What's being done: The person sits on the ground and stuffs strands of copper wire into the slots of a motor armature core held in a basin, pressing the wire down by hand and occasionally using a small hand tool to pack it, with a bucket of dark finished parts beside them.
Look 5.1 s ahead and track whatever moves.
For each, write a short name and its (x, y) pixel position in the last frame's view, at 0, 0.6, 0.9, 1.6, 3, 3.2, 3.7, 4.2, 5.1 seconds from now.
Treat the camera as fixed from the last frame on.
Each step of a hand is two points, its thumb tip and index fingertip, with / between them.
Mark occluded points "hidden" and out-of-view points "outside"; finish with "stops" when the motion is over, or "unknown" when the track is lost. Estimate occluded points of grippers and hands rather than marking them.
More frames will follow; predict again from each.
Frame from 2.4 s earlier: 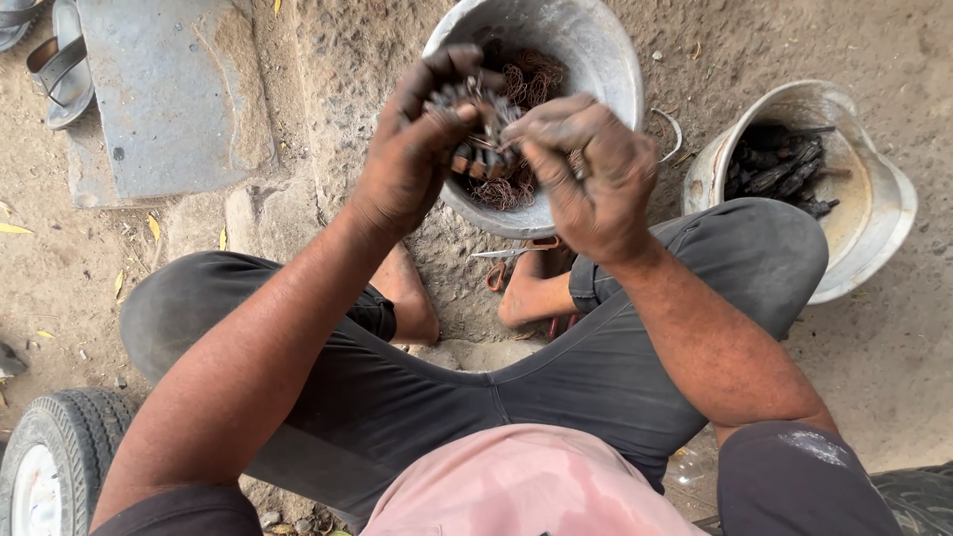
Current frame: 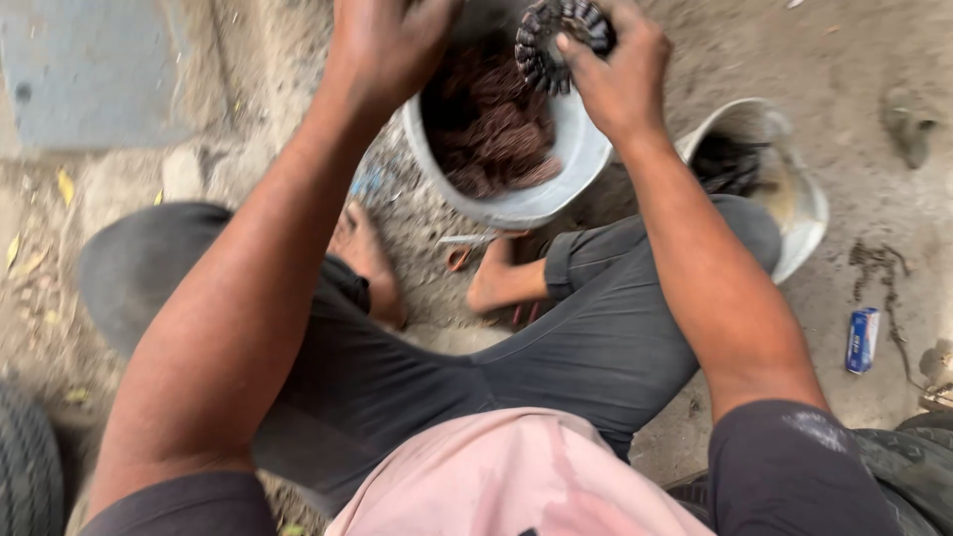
round slotted motor armature core: (563, 45) (600, 65) (602, 53) (569, 82) (508, 72) (504, 80) (489, 47) (508, 50) (496, 33)
right hand: (554, 41)/(575, 11) (617, 61)/(560, 71) (624, 57)/(566, 66) (586, 81)/(532, 114) (540, 116)/(555, 106) (539, 101)/(552, 101) (512, 106)/(522, 110) (557, 81)/(563, 91) (512, 118)/(534, 135)

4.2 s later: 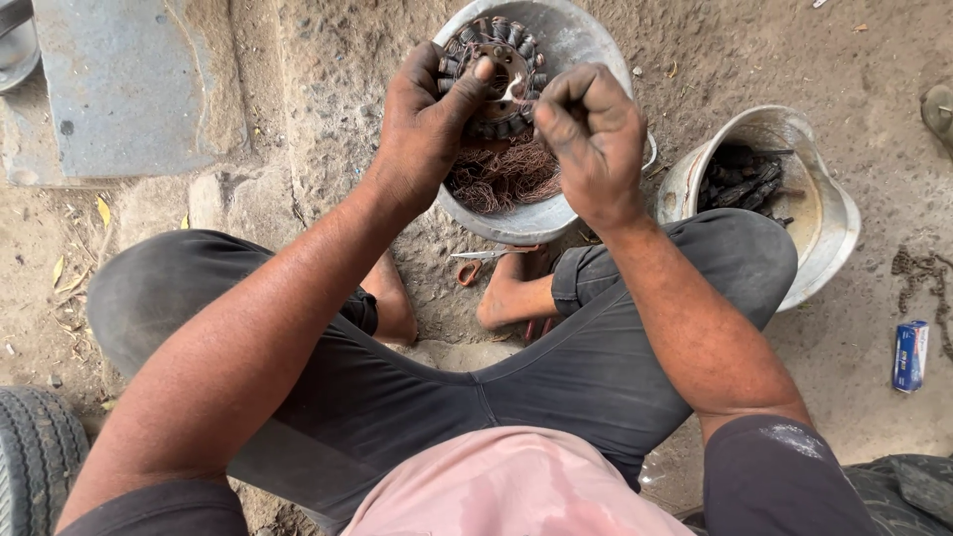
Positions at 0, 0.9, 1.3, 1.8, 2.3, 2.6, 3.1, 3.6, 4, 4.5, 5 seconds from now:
round slotted motor armature core: (493, 77) (487, 59) (460, 42) (442, 39) (451, 47) (457, 51) (450, 55) (494, 58) (506, 57) (500, 77) (491, 70)
left hand: (483, 68)/(478, 60) (489, 37)/(473, 26) (465, 31)/(430, 32) (444, 44)/(424, 22) (450, 54)/(433, 26) (455, 60)/(436, 35) (450, 70)/(433, 35) (488, 84)/(468, 59) (485, 78)/(468, 40) (491, 100)/(474, 79) (468, 85)/(469, 55)
right hand: (538, 107)/(547, 116) (501, 143)/(526, 158) (524, 101)/(529, 94) (517, 122)/(509, 110) (504, 144)/(499, 133) (499, 148)/(502, 101) (514, 107)/(515, 98) (508, 87)/(512, 83) (557, 75)/(565, 73) (540, 88)/(547, 90) (540, 104)/(537, 91)

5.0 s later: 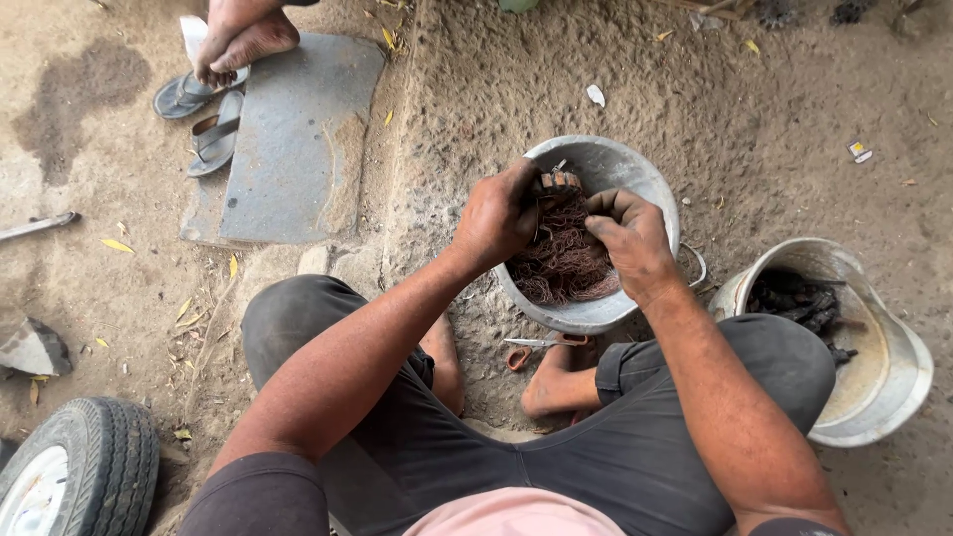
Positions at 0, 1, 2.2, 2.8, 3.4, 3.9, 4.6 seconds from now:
round slotted motor armature core: (555, 191) (550, 197) (552, 208) (561, 224) (553, 236) (554, 222) (545, 221)
left hand: (537, 199)/(540, 179) (547, 204)/(541, 186) (556, 230)/(548, 206) (567, 234)/(561, 214) (550, 201)/(555, 215) (557, 231)/(558, 206) (555, 187)/(552, 204)
right hand: (593, 218)/(591, 209) (625, 208)/(608, 209) (567, 215)/(575, 211) (596, 202)/(591, 215) (581, 210)/(591, 220) (594, 207)/(611, 195) (572, 224)/(572, 207)

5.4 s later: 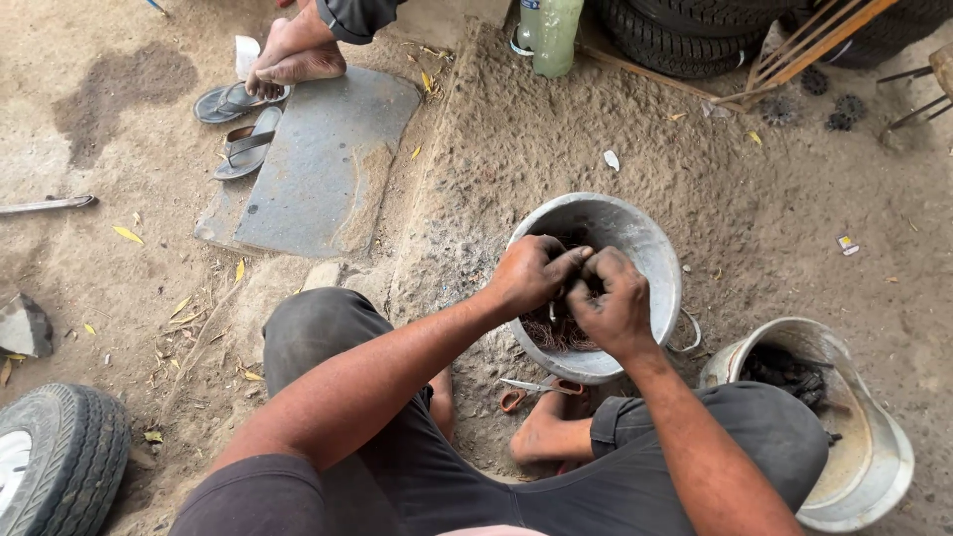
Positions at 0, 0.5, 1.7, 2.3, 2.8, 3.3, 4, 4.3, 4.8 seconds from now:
round slotted motor armature core: (569, 274) (576, 261) (572, 256) (547, 240) (545, 239) (564, 242) (555, 230) (568, 247) (572, 245)
left hand: (588, 253)/(567, 267) (583, 266)/(578, 247) (566, 262)/(565, 244) (550, 240)/(548, 227) (552, 239)/(545, 224) (565, 250)/(558, 229) (553, 232)/(544, 215) (574, 255)/(566, 232) (577, 257)/(570, 229)
right hand: (581, 280)/(588, 278) (596, 267)/(603, 268) (593, 268)/(590, 271) (580, 287)/(586, 266) (610, 271)/(612, 255) (593, 262)/(609, 251) (623, 261)/(679, 217) (586, 267)/(598, 260) (598, 261)/(605, 262)

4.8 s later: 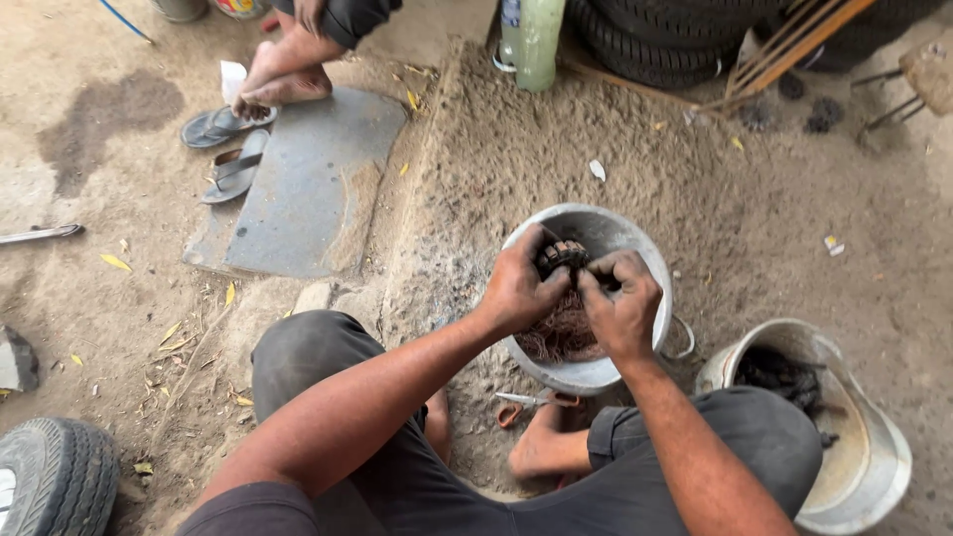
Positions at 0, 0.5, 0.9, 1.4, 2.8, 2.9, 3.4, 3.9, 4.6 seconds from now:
round slotted motor armature core: (560, 261) (561, 260) (556, 263) (540, 253) (530, 247) (530, 246) (533, 247) (550, 262) (554, 265)
left hand: (565, 273)/(557, 245) (564, 271)/(555, 248) (562, 270)/(554, 248) (549, 256)/(533, 248) (540, 248)/(526, 241) (539, 247)/(525, 240) (544, 249)/(531, 244) (562, 266)/(551, 251) (565, 270)/(553, 258)
right hand: (586, 275)/(593, 276) (585, 273)/(589, 273) (572, 281)/(578, 275) (558, 295)/(565, 290) (614, 288)/(700, 207) (605, 290)/(712, 208) (607, 276)/(641, 244) (569, 282)/(578, 275) (575, 279)/(573, 279)

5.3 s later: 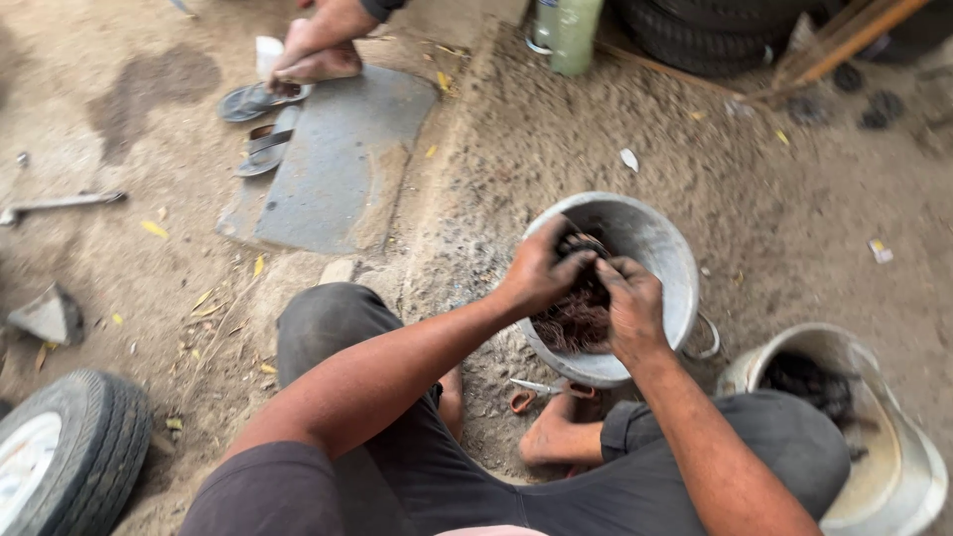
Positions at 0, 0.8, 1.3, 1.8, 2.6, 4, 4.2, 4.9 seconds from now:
round slotted motor armature core: (578, 250) (554, 210) hidden hidden (497, 180) (566, 203) (579, 211) (573, 209)
orange-handled scissors: (541, 392) (541, 392) (541, 392) (542, 348) (546, 242) (552, 270) (557, 278) (552, 286)
left hand: (591, 255)/(582, 238) (566, 185)/(557, 181) unknown
right hand: (603, 263)/(597, 266) (569, 300)/(569, 286) (543, 424)/(539, 398) (516, 404)/(513, 386) (565, 305)/(569, 273) (510, 327)/(545, 281) (519, 321)/(554, 283) (527, 316)/(547, 285)

